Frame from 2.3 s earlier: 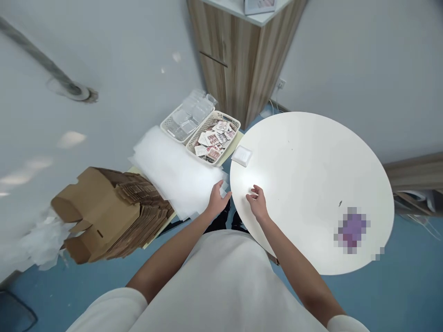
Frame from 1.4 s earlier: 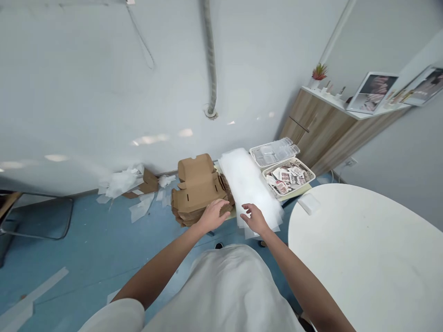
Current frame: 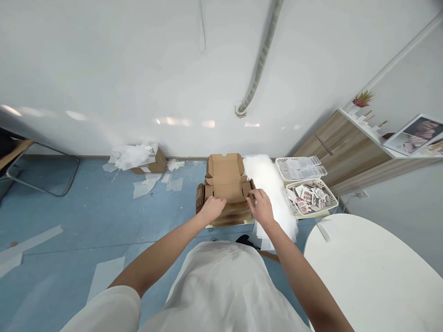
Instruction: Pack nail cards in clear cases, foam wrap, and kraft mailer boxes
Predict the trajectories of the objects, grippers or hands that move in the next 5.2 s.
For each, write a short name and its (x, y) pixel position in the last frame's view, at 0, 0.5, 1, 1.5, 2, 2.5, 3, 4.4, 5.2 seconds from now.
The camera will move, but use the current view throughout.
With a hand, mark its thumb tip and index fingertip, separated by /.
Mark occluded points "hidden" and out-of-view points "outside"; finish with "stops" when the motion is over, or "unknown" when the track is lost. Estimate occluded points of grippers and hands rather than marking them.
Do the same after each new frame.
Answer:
kraft cardboard mailer box: (226, 182) (227, 183) (229, 177) (239, 183) (279, 198) (378, 293) outside (368, 331) (350, 312)
left hand: (220, 206)/(222, 207) (220, 207)/(221, 208) (218, 200)/(223, 199) (235, 215)/(241, 213) (246, 203)/(233, 184) (319, 260)/(319, 252) (344, 292)/(347, 289) (328, 302)/(358, 311) (314, 278)/(320, 263)
right hand: (249, 199)/(248, 194) (234, 219)/(234, 211) (238, 212)/(242, 200) (261, 198)/(263, 194) (303, 225)/(304, 221) outside outside outside outside

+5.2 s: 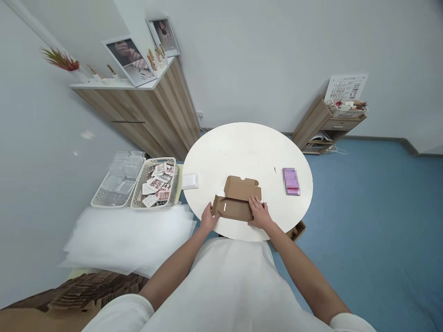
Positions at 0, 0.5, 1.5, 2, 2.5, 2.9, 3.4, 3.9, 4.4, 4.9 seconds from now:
kraft cardboard mailer box: (239, 199) (238, 201) (237, 205) (238, 205) (236, 203) (239, 204) (247, 195) (255, 185) stops
left hand: (218, 216)/(211, 203) (226, 211)/(223, 207) (228, 232)/(225, 202) (230, 228)/(225, 201) (230, 231)/(225, 201) (226, 224)/(224, 209) (236, 216)/(236, 203) (246, 209)/(242, 194) (222, 202)/(213, 193) (185, 186)/(184, 182)
right hand: (250, 223)/(248, 199) (244, 226)/(244, 200) (245, 234)/(242, 204) (260, 213)/(266, 210) (251, 217)/(252, 214) (254, 220)/(254, 217) (260, 209)/(262, 205) (269, 202)/(269, 196) (248, 197)/(252, 184) (197, 186)/(203, 181)

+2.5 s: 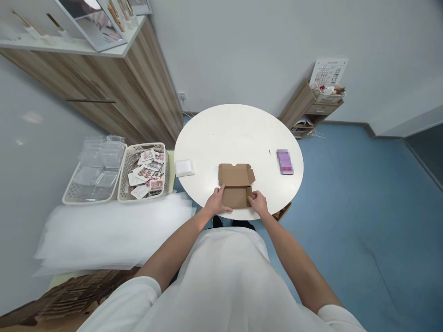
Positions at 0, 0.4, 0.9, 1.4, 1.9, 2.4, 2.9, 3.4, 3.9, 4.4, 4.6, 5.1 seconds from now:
kraft cardboard mailer box: (235, 186) (238, 187) (245, 178) (252, 168) (253, 167) (253, 167) (253, 167) (253, 167) (253, 167) (253, 167) (253, 167) (255, 173)
white foam-wrapped packet: (184, 168) (184, 168) (184, 168) (184, 168) (184, 168) (184, 168) (196, 173) (243, 170) (252, 177) stops
left hand: (232, 212)/(224, 185) (227, 207)/(224, 193) (237, 199)/(234, 186) (245, 191)/(240, 177) (221, 186)/(212, 178) (179, 174)/(177, 170) (191, 178)/(189, 175) (236, 175)/(234, 171) (246, 184)/(249, 182) (235, 162)/(233, 166) (229, 156)/(235, 164) (236, 164)/(241, 169)
right hand: (250, 198)/(251, 195) (254, 200)/(253, 197) (259, 189)/(259, 186) (266, 182)/(265, 177) (249, 179)/(251, 166) (193, 172)/(198, 166) (202, 174)/(204, 171) (250, 174)/(250, 169) (260, 185)/(255, 179) (273, 160)/(269, 162) (276, 157)/(265, 161) (277, 164)/(266, 166)

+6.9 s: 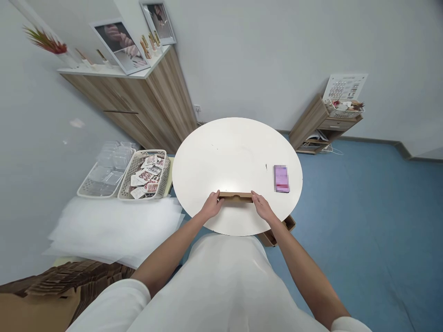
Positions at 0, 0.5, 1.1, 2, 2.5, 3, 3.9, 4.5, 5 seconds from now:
kraft cardboard mailer box: (235, 197) (235, 195) (233, 195) (237, 200) (248, 201) (314, 230) hidden hidden hidden
left hand: (223, 199)/(223, 194) (221, 196)/(222, 186) (220, 191)/(218, 188) (226, 203)/(221, 194) (238, 204)/(235, 193) (309, 232)/(301, 215) (285, 222)/(279, 217) (261, 227)/(256, 222) (209, 228)/(207, 220)
right hand: (253, 195)/(250, 194) (251, 190)/(251, 201) (249, 195)/(248, 194) (250, 206)/(257, 201) (259, 208)/(264, 200) (330, 242)/(329, 238) (301, 202)/(300, 194) (276, 187)/(278, 181) (236, 206)/(234, 195)

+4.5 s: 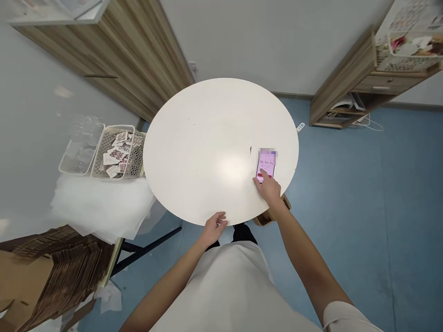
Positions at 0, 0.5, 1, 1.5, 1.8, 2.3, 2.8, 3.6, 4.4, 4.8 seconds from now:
card of dark blue nails: hidden hidden hidden hidden (114, 176) (121, 176) (95, 170) (102, 215) (188, 201) (197, 196)
left hand: (226, 222)/(226, 214) (164, 219)/(167, 210) (113, 228)/(117, 218) (97, 198)/(102, 191) (107, 180)/(113, 178) (117, 176)/(123, 179) unknown
right hand: (255, 179)/(262, 170) (199, 198)/(199, 184) (131, 215)/(132, 204) (118, 180)/(119, 177) (124, 173)/(124, 173) (126, 171)/(128, 175) (102, 164)/(111, 157) (102, 221)/(119, 208) (197, 202)/(202, 194) (206, 194)/(210, 188)

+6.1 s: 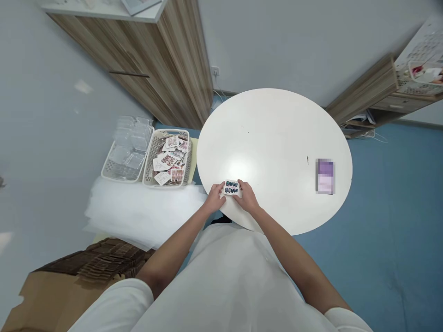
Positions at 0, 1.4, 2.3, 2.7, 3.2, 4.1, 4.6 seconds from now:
card of dark blue nails: (231, 187) (211, 170) (211, 169) (211, 169) (211, 169) (211, 169) hidden
left hand: (224, 198)/(225, 182) (206, 184)/(206, 170) (206, 185)/(203, 172) (205, 209)/(203, 199) (191, 238)/(191, 227) (150, 235)/(149, 223) (133, 179)/(132, 176)
right hand: (235, 196)/(237, 180) (216, 182)/(222, 170) (217, 186)/(223, 172) (227, 205)/(229, 190) (217, 222)/(214, 210) (173, 214)/(174, 204) (141, 170)/(138, 162)

